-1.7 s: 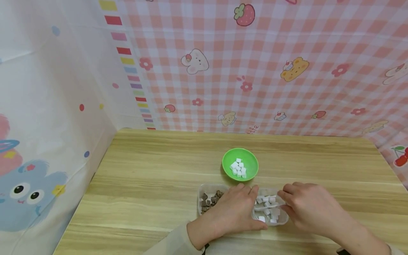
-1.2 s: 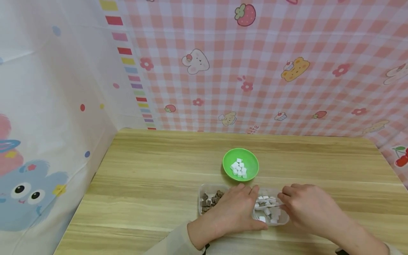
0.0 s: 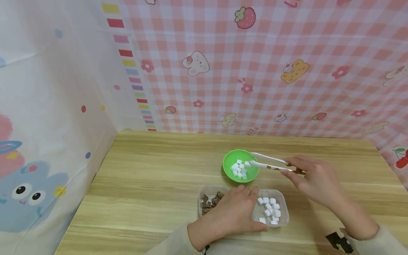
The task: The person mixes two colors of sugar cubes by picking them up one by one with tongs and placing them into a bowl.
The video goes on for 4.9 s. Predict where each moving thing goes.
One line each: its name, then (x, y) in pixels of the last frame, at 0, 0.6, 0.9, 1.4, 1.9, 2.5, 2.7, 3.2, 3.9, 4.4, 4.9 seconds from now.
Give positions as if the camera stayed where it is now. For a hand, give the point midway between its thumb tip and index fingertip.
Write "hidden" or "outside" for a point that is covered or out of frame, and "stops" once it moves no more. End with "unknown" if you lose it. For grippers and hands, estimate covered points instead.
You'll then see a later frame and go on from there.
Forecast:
white tongs: (278, 164) (279, 161) (280, 162) (281, 163) (277, 166) (263, 175) (256, 180) (245, 185) (229, 199) (222, 203) (222, 204)
left hand: (258, 204) (259, 204) (259, 204) (261, 204) (239, 199) (215, 198) (212, 198) stops
right hand: (279, 166) (280, 163) (281, 165) (282, 166) (279, 168) (265, 176) (258, 179) (247, 183) (233, 196) (231, 201) (231, 200)

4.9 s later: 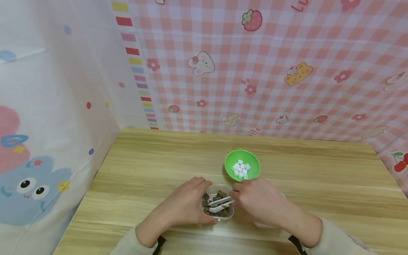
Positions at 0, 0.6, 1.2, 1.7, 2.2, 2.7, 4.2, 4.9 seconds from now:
white tongs: (224, 203) (240, 184) (263, 162) (260, 166) (244, 182) (234, 193) (221, 198) (230, 191)
brown sugar cube: (210, 207) (219, 188) (240, 161) (240, 163) stops
right hand: (233, 199) (243, 182) (264, 162) (260, 165) (244, 179) (238, 188) stops

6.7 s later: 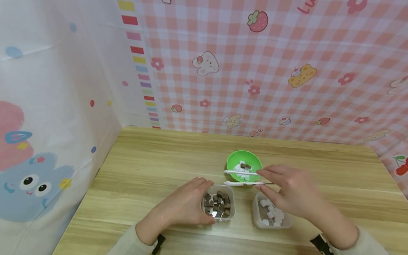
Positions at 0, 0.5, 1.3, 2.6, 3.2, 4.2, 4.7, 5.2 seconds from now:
white tongs: (250, 178) (236, 192) (226, 198) (223, 201) (229, 198) (267, 164) (253, 177) (240, 189)
brown sugar cube: hidden hidden hidden hidden (211, 201) (239, 171) stops
right hand: (253, 176) (240, 190) (232, 196) (233, 198) (235, 194) (268, 164) (255, 175) (244, 187)

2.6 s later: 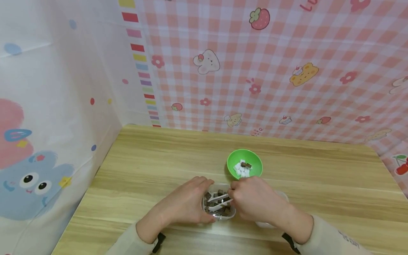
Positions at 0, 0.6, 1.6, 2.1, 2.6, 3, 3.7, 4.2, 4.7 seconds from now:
white tongs: (223, 200) (229, 197) (267, 164) (254, 176) (241, 188) (231, 197) (223, 199) (223, 199) (236, 190)
brown sugar cube: hidden (211, 200) (240, 170) stops
brown sugar cube: hidden hidden hidden hidden hidden hidden (211, 204) (211, 204) (216, 193)
right hand: (234, 198) (235, 193) (269, 163) (256, 174) (245, 186) (236, 193) (235, 197) (235, 198) (242, 188)

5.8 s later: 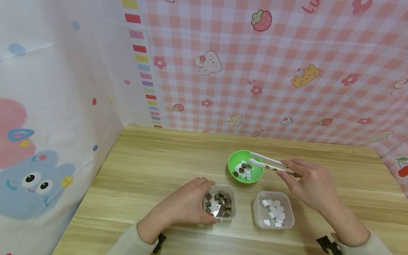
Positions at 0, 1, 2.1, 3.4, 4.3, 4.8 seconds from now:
white tongs: (274, 164) (249, 183) (224, 198) (250, 178) (270, 164) (255, 178)
brown sugar cube: (208, 204) (208, 204) (208, 203) (225, 177) (247, 171) (247, 171)
right hand: (274, 164) (252, 181) (232, 199) (253, 178) (273, 165) (257, 176)

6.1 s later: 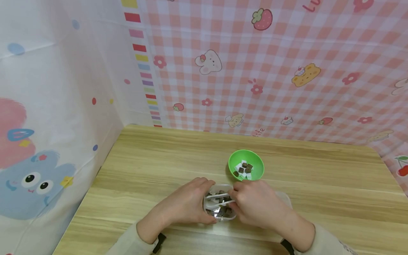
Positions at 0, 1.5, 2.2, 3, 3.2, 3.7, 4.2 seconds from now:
white tongs: (223, 198) (237, 188) (263, 164) (264, 166) (257, 171) (245, 186) (236, 191)
brown sugar cube: hidden (216, 189) (241, 160) (241, 165) stops
right hand: (231, 198) (242, 187) (264, 165) (264, 165) (260, 169) (249, 182) (243, 186)

